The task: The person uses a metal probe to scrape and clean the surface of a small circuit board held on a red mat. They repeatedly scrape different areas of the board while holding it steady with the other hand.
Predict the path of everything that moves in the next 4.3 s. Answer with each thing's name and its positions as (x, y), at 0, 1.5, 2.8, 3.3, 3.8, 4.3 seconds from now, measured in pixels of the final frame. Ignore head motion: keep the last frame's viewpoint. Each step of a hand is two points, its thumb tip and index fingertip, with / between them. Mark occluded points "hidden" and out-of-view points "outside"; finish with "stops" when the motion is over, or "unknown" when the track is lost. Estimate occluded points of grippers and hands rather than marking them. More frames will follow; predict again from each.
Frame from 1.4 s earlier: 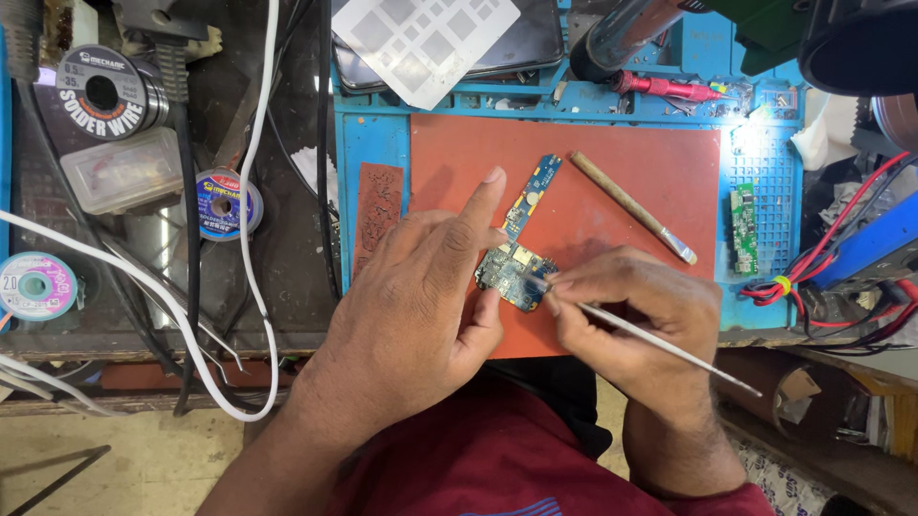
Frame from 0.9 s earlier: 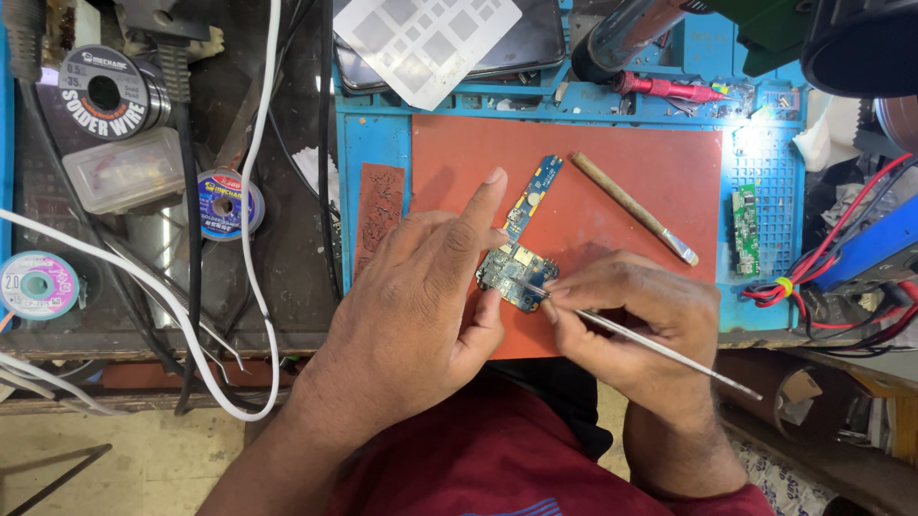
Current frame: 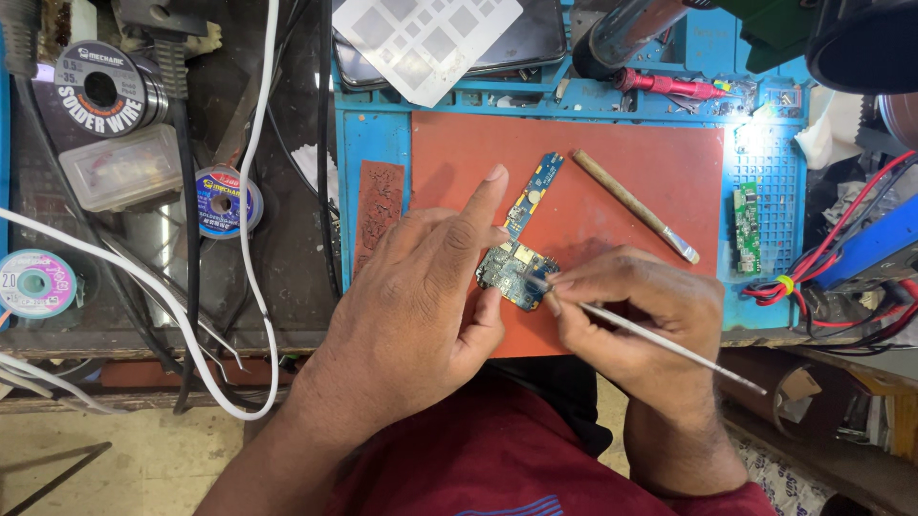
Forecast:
metal tweezers: (647, 335) (644, 334) (647, 450) (655, 465) (651, 468) (704, 418)
left hand: (492, 297)/(494, 167) (491, 298)/(492, 168) (500, 383)/(501, 368) (502, 401)/(490, 399) (535, 448)/(510, 439) (501, 305)/(554, 215)
right hand: (557, 299)/(565, 284) (554, 299)/(563, 284) (578, 430)/(605, 437) (583, 441)/(609, 452) (580, 462)/(598, 466) (634, 407)/(666, 411)

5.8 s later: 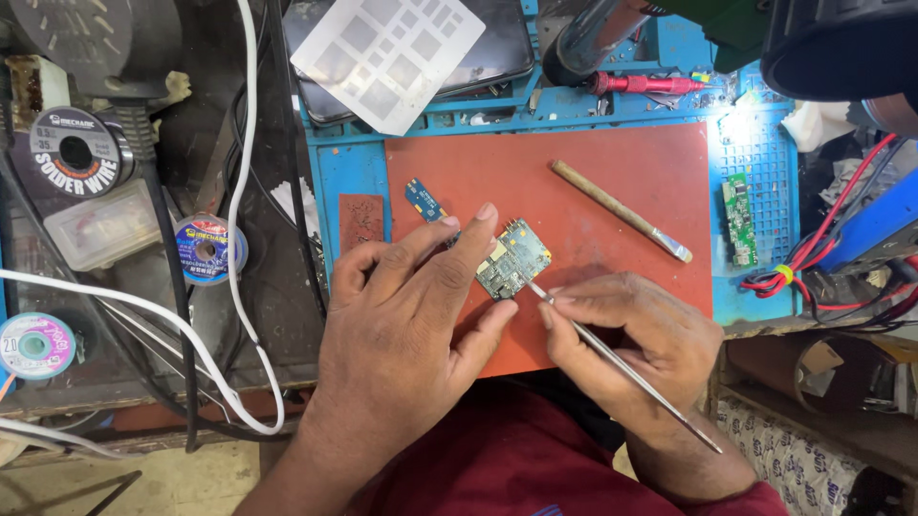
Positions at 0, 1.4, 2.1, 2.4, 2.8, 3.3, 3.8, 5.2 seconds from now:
metal tweezers: (621, 365) (608, 372) (614, 363) (618, 362) (616, 355) (607, 360) (616, 351) (606, 355)

